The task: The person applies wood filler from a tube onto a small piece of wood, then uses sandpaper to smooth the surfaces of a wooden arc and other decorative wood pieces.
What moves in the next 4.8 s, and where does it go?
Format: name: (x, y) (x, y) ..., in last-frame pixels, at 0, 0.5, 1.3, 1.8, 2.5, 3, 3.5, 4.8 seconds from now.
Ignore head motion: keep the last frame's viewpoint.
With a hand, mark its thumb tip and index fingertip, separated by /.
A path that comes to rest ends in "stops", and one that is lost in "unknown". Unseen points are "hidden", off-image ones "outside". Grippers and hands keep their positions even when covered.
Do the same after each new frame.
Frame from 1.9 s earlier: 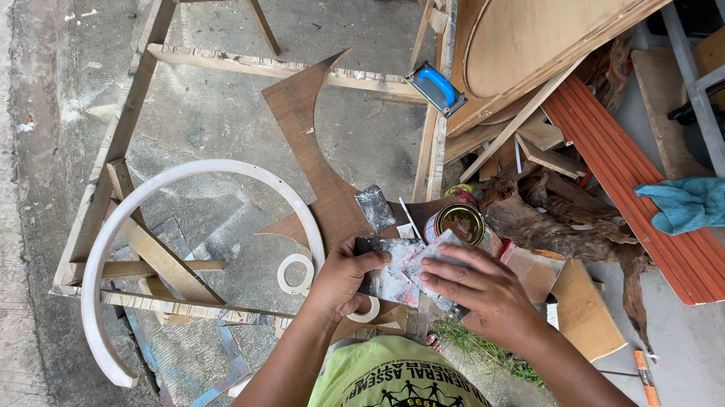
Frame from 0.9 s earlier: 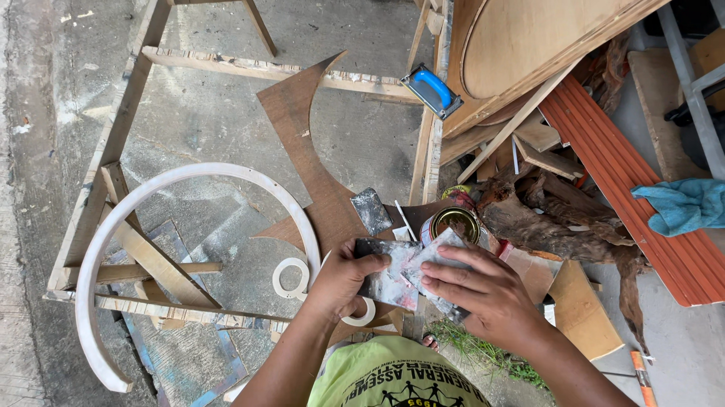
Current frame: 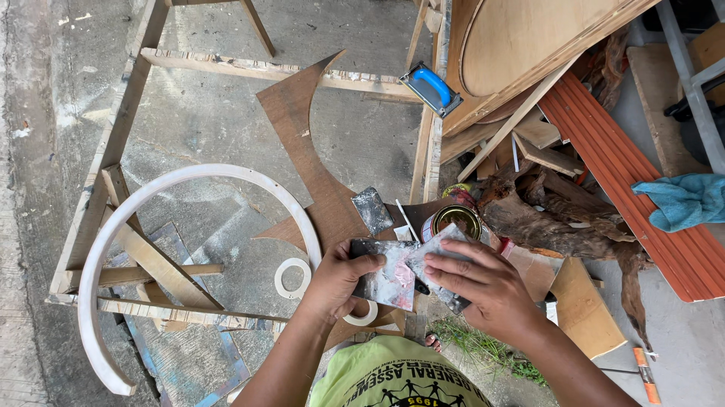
metal putty scraper with pink filler: (385, 272) (384, 272) (392, 266) (401, 278) (395, 268) (389, 257) (399, 270) (415, 269)
metal putty scraper with dark grip: (439, 265) (436, 265) (456, 260) (446, 261) (431, 274) (439, 265) (441, 271) (470, 271)
left hand: (386, 260)/(377, 255) (385, 260)/(377, 253) (384, 266)/(389, 259) (392, 266)/(402, 267) (382, 254)/(387, 261) (378, 241)/(373, 238) (393, 252)/(396, 238) (409, 257)/(416, 257)
right hand: (475, 284)/(426, 270) (468, 290)/(423, 271) (466, 268)/(455, 257) (451, 265)/(442, 259) (442, 273)/(432, 263) (458, 290)/(450, 280) (456, 290)/(435, 283) (479, 270)/(473, 260)

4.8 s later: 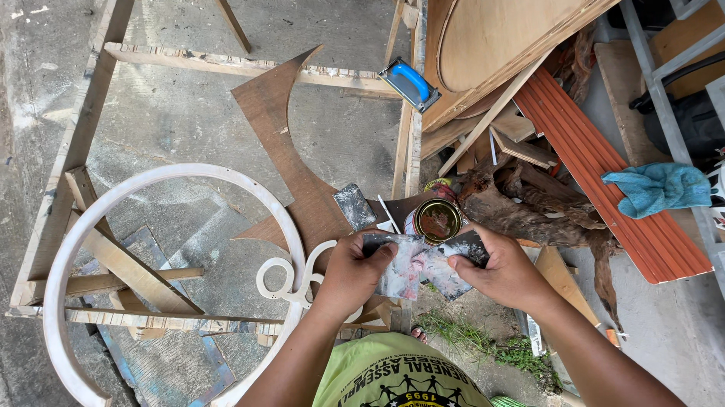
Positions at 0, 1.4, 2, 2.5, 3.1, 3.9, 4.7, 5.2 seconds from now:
metal putty scraper with pink filler: (397, 263) (382, 264) (376, 261) (380, 261) (373, 257) (371, 265) stops
metal putty scraper with dark grip: (451, 263) (433, 262) (425, 262) (433, 253) (429, 257) (422, 268) (424, 261) (421, 258)
left hand: (391, 252)/(398, 251) (382, 244)/(380, 246) (376, 242)/(375, 238) (379, 241)/(379, 239) (373, 239)/(372, 236) (373, 248)/(372, 242) (370, 244)/(370, 242) (376, 245)/(374, 241)
right hand: (459, 261)/(454, 252) (451, 286)/(414, 281) (454, 290)/(405, 286) (469, 272)/(416, 269) (461, 288)/(413, 277) (451, 288)/(408, 289) (456, 285)/(413, 279) (449, 283)/(408, 277)

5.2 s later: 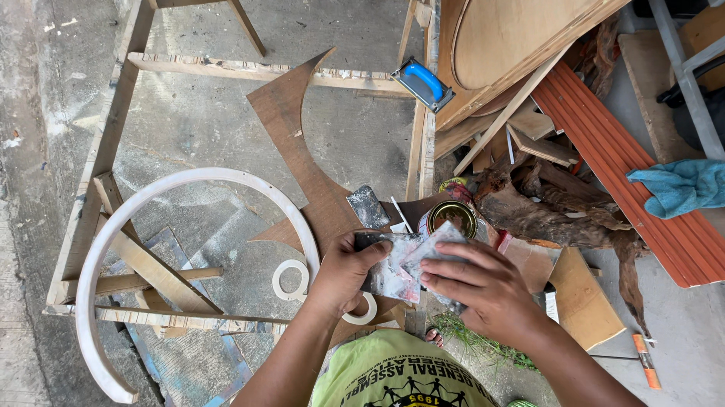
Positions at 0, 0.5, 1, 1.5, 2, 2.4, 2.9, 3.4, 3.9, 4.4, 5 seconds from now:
metal putty scraper with pink filler: (390, 267) (395, 256) (405, 257) (406, 267) (406, 260) (405, 251) (394, 241) (416, 254) (401, 251) (417, 268) (407, 263)
metal putty scraper with dark grip: (436, 260) (445, 255) (463, 251) (447, 250) (436, 262) (432, 274) (452, 270) (461, 266) (489, 252) (485, 260) (459, 269)
left hand: (391, 246)/(389, 243) (388, 239)/(387, 251) (397, 249)/(409, 242) (398, 254)/(409, 248) (399, 255)/(408, 247) (394, 241)/(404, 235) (382, 226)/(375, 220) (406, 236)/(402, 227) (396, 233)/(391, 223) (411, 252)/(419, 247) (395, 250)/(402, 251)
right hand: (465, 286)/(423, 280) (478, 284)/(435, 264) (470, 257)/(461, 248) (458, 243)/(449, 240) (450, 258)/(436, 249) (450, 278)/(430, 272) (455, 288)/(463, 280) (471, 286)/(456, 270) (493, 258)/(505, 233) (488, 260)/(486, 251) (469, 276)/(445, 262)

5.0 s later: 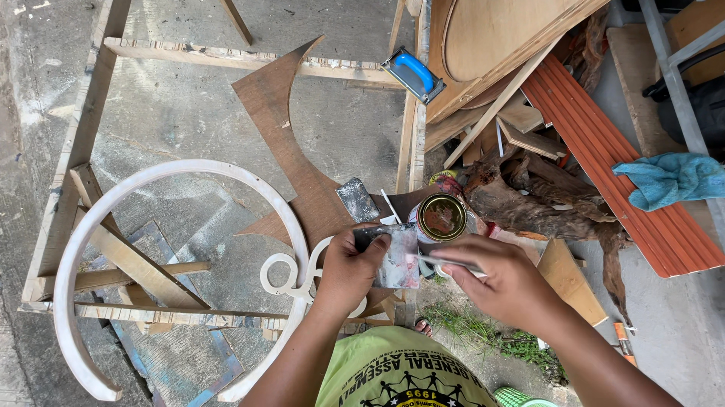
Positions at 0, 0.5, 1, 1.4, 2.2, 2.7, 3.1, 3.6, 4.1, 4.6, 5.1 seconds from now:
metal putty scraper with pink filler: (394, 257) (387, 257) (380, 253) (380, 251) (379, 248) (382, 258) (385, 261) (394, 268) (383, 256) (391, 257) (390, 263)
metal putty scraper with dark grip: (446, 262) (438, 255) (434, 255) (433, 245) (438, 251) (426, 256) (439, 248) (469, 254) (470, 241) (451, 247) (435, 260)
left hand: (382, 244)/(389, 244) (384, 237)/(385, 234) (375, 234)/(374, 229) (374, 233)/(373, 228) (371, 231)/(367, 225) (376, 239)/(372, 230) (375, 244)/(375, 231) (387, 247)/(385, 235) (376, 241)/(372, 230) (381, 244)/(387, 244) (384, 248)/(389, 248)
right hand: (456, 270)/(432, 256) (469, 270)/(423, 271) (468, 269)/(420, 270) (474, 265)/(417, 260) (470, 269)/(423, 265) (459, 276)/(413, 270) (458, 269)/(430, 257) (479, 245)/(474, 219) (481, 241)/(482, 211) (462, 248)/(454, 221) (447, 260)/(431, 241)

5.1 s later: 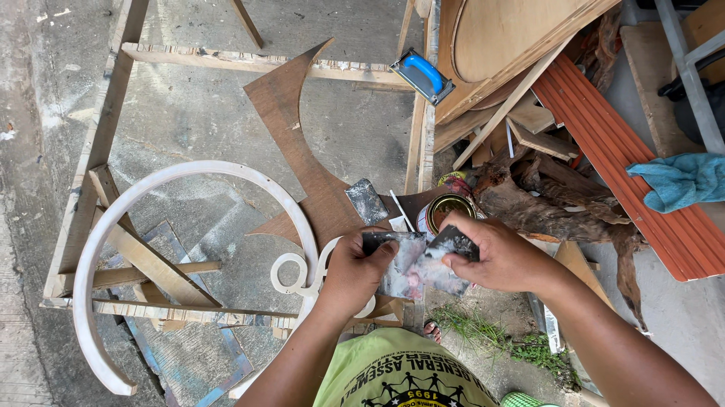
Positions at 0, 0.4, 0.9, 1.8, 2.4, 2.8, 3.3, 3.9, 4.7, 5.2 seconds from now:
metal putty scraper with pink filler: (398, 262) (373, 240) (382, 252) (352, 271) (349, 267) (347, 266) (342, 268) (327, 270) (312, 281) (333, 312)
metal putty scraper with dark grip: (443, 260) (452, 246) (427, 251) (427, 253) (386, 264) (395, 254) (385, 244) (370, 249) (351, 258) (362, 309)
left hand: (392, 248)/(397, 248) (358, 224)/(354, 220) (370, 236)/(366, 226) (346, 255)/(344, 244) (339, 251)/(340, 248) (337, 249)/(334, 246) (334, 250)/(331, 245) (317, 254)/(312, 249) (306, 266)/(303, 259) (322, 299)/(316, 287)
right hand: (455, 260)/(439, 241) (471, 264)/(470, 255) (441, 266)/(415, 250) (436, 248)/(430, 222) (416, 275)/(395, 269) (437, 280)/(382, 272) (431, 268)/(370, 261) (408, 271)/(357, 270) (385, 283)/(339, 285) (403, 325)/(355, 334)

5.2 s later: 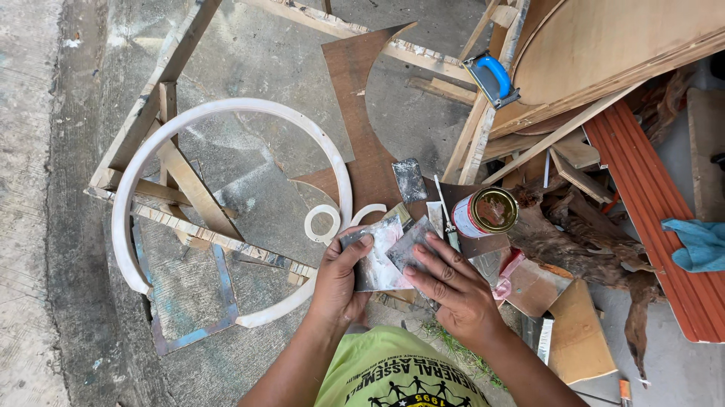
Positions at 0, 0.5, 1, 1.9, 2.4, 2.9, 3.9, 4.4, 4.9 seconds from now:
metal putty scraper with pink filler: (376, 256) (405, 312) (337, 339) (296, 285) (260, 273) (258, 265) hidden hidden (269, 239)
metal putty scraper with dark grip: (416, 251) (453, 306) (466, 292) (336, 235) (283, 226) (278, 217) hidden hidden (266, 199)
white wooden 'cdo' letter cutout: (341, 227) (341, 227) (341, 227) (341, 227) (339, 233) (346, 235) (365, 82) (354, 67) (356, 58)
large white wooden arc: (201, 110) (201, 110) (201, 110) (201, 110) (201, 110) (201, 110) (201, 110) (201, 110) (174, 97)
left hand: (370, 240)/(366, 229) (397, 294)/(392, 282) (326, 325)/(322, 310) (292, 271)/(305, 256) (253, 257)/(271, 248) (249, 250)/(264, 239) unknown
right hand: (448, 278)/(407, 269) (487, 340)/(447, 330) (475, 308)/(483, 284) (334, 262)/(341, 248) (366, 275)/(369, 262) (363, 277)/(372, 266) (373, 108)/(369, 108) (355, 95)/(350, 98) (341, 181)/(347, 166)

